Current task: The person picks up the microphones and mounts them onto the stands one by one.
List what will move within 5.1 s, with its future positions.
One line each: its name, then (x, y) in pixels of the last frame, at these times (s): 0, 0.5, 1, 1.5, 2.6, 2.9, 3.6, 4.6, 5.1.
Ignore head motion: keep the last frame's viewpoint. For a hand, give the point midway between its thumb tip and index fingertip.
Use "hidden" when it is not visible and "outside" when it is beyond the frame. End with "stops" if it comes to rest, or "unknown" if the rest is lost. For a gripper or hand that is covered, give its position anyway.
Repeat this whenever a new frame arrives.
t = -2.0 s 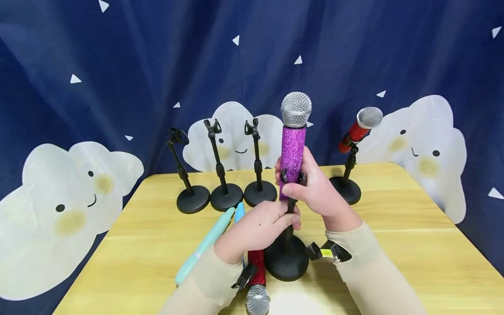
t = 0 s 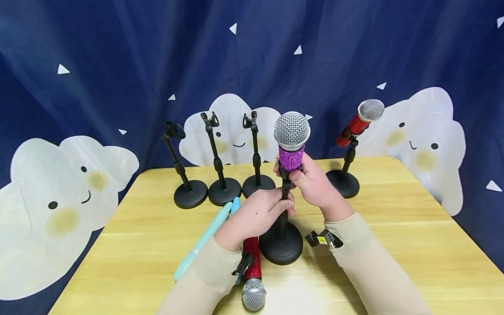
red glitter microphone: (253, 262) (254, 263) (255, 246) stops
left hand: (292, 207) (268, 238) (268, 211) (294, 201) (292, 195) (292, 194) (292, 209) stops
right hand: (284, 167) (284, 163) (282, 160) (283, 168) (283, 154) (293, 151) (284, 241) stops

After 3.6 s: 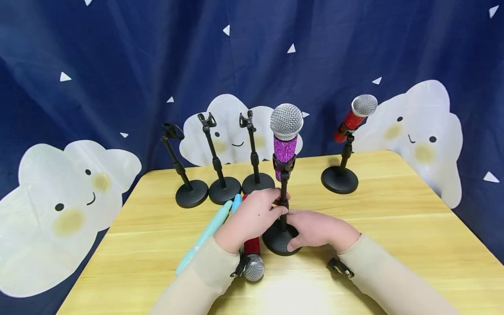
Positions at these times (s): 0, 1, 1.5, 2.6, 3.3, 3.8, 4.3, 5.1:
purple glitter microphone: (285, 145) (286, 153) (285, 160) (285, 170) stops

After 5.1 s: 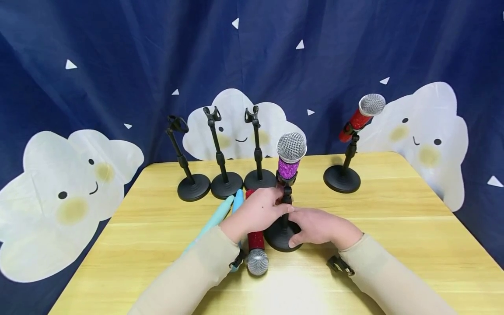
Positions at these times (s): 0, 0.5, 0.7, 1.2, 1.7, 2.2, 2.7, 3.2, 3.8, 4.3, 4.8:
purple glitter microphone: (288, 165) (288, 165) (288, 165) (288, 165) (288, 165) (288, 165) (288, 165) (288, 164) (298, 142) (302, 123) (303, 121)
black microphone stand: (285, 220) (285, 216) (282, 215) (287, 218) (281, 215) (278, 215) (276, 220) (280, 219) (291, 188) (297, 166) (298, 165)
left hand: (289, 209) (288, 208) (289, 208) (284, 221) (276, 253) (275, 255) (278, 253) (280, 250) (289, 222) (296, 196) (296, 193)
right hand: (286, 235) (290, 237) (288, 236) (284, 232) (292, 243) (292, 244) (291, 246) (290, 241) (298, 216) (301, 190) (300, 188)

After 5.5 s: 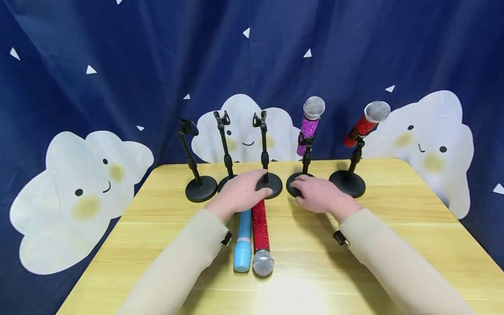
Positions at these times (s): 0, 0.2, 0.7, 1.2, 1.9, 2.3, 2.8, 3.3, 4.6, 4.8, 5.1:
red glitter microphone: (261, 234) (261, 234) (259, 235) (267, 222) (306, 172) (305, 166) (298, 154) (297, 132) (282, 130) (278, 131) (278, 135)
black microphone stand: (265, 164) (265, 164) (265, 164) (265, 164) (265, 165) (268, 167) (273, 181) (277, 205) (279, 210) stops
left hand: (268, 180) (245, 180) (226, 188) (241, 167) (263, 135) (269, 141) (277, 158) (282, 185) (284, 193) stops
right hand: (292, 193) (271, 204) (257, 224) (269, 216) (301, 179) (300, 172) (294, 162) (290, 139) (273, 147) stops

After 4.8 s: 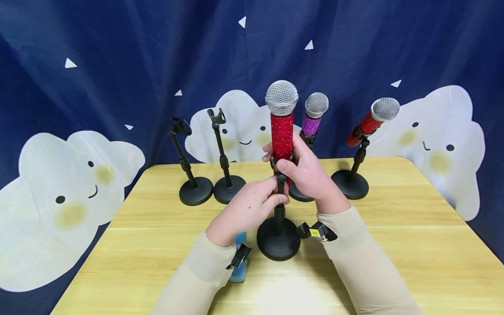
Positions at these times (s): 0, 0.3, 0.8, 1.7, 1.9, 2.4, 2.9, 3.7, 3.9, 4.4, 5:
red glitter microphone: (282, 135) (281, 140) (280, 144) stops
right hand: (274, 149) (276, 150) (274, 155) (278, 162) (276, 165) (277, 161) (275, 152) (275, 154) (275, 154) (281, 172) (274, 237)

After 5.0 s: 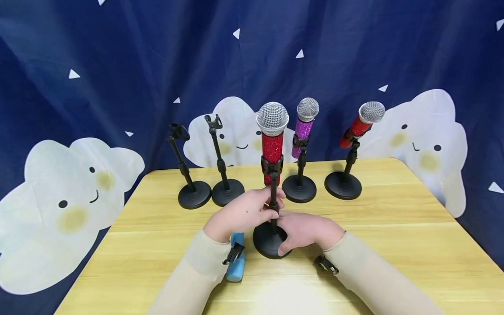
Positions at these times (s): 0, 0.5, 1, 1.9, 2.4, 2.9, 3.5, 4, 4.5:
red glitter microphone: (272, 147) (272, 147) (272, 147) (272, 147) (268, 151) (271, 157) (273, 168) (274, 172) (272, 173)
left hand: (280, 207) (279, 209) (278, 209) (278, 200) (277, 197) (275, 197) (274, 206) stops

